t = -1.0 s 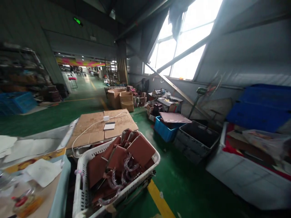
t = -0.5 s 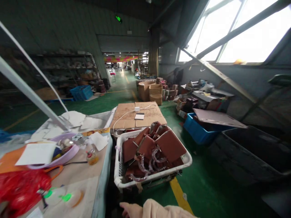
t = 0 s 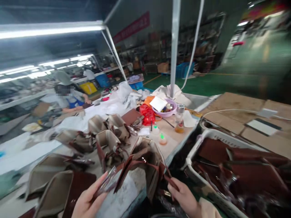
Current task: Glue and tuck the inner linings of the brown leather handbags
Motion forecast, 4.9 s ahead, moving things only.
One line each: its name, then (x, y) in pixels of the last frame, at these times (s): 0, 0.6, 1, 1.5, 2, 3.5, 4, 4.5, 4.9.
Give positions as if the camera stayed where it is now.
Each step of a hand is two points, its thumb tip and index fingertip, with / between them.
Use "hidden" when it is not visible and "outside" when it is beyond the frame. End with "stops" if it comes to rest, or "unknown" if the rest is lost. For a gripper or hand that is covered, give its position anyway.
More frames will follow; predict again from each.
brown leather handbag with olive lining: (142, 167) (125, 171) (122, 174) (122, 180) (120, 180) (120, 177) stops
left hand: (105, 193)/(106, 176) (115, 188)/(112, 179) (113, 181)/(114, 172) (113, 182)/(114, 171) (111, 177)/(112, 171) (109, 171)/(111, 169) (109, 170)/(111, 170) stops
right hand: (167, 185)/(170, 191) (128, 205)/(131, 208) outside (123, 176)/(125, 174) (117, 174)/(115, 169) (115, 165)/(120, 164) (112, 163)/(119, 163) (112, 162)/(119, 162) (114, 161)/(119, 161)

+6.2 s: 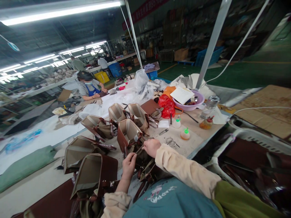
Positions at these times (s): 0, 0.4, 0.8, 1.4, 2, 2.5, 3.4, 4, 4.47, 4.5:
brown leather handbag with olive lining: (146, 162) (146, 162) (148, 163) (149, 161) (151, 161) (152, 159) stops
left hand: (136, 155)/(137, 157) (136, 155)/(138, 153) (142, 150)/(142, 149) (142, 150)/(142, 152) (147, 147)/(147, 144) (144, 144)/(146, 144) (144, 144)/(146, 145) (146, 145)/(147, 146) stops
right hand: (142, 148)/(146, 147) (143, 148)/(143, 146) (144, 146)/(145, 145) (148, 143)/(149, 143) (148, 143)/(149, 143) (153, 144)/(153, 143) (153, 142)/(156, 142) stops

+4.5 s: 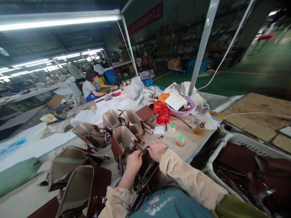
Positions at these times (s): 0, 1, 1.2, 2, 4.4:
brown leather handbag with olive lining: (147, 168) (148, 171) (148, 170) (150, 168) (166, 171)
left hand: (141, 154)/(142, 156) (144, 154)/(145, 153) (147, 151)/(145, 151) (147, 149)/(148, 147) unknown
right hand: (148, 148)/(151, 148) (149, 148)/(151, 149) (149, 148)/(151, 148) (150, 147)/(152, 148) (181, 156)/(172, 149)

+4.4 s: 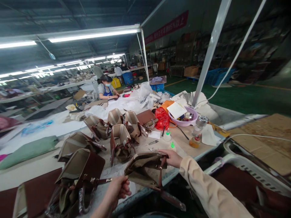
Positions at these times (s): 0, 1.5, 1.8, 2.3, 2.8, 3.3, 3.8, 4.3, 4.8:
right hand: (162, 160)/(156, 153) (148, 163)/(147, 158) (148, 162)/(148, 159) (148, 159)/(149, 159) (148, 158)/(150, 160) (148, 159)/(147, 159) (146, 156)/(146, 159) (143, 156)/(144, 158) (143, 155)/(145, 159)

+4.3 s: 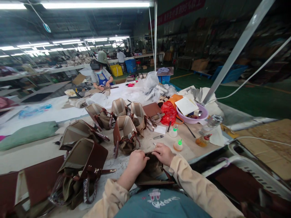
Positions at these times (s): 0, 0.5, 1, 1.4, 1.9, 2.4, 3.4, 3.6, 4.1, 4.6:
brown leather handbag with olive lining: (152, 169) (150, 169) (150, 169) (149, 169) (148, 170) (147, 171) (147, 169) stops
left hand: (147, 157)/(144, 159) (142, 153)/(141, 157) (142, 153)/(141, 156) (143, 157)/(140, 160) (138, 155)/(138, 159) (139, 158)/(138, 161) (138, 153)/(137, 156) stops
right hand: (152, 152)/(153, 154) (152, 152)/(154, 155) (149, 155)/(150, 153) (147, 152)/(151, 154) (147, 156)/(146, 153) (142, 154)/(145, 156) (143, 157)/(144, 155) (142, 154)/(144, 154) (142, 151)/(145, 154) (140, 153)/(142, 153)

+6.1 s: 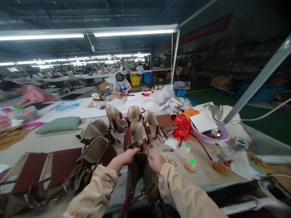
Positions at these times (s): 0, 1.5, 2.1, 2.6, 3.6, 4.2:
left hand: (134, 159)/(142, 152) (142, 156)/(141, 157) (141, 160)/(141, 153) (141, 157)/(142, 157) (141, 156)/(142, 156) (136, 160)/(136, 154)
right hand: (149, 157)/(151, 160) (146, 157)/(148, 160) (147, 156)/(149, 160) (145, 156)/(144, 155) (145, 154)/(146, 157) (143, 155)/(141, 155)

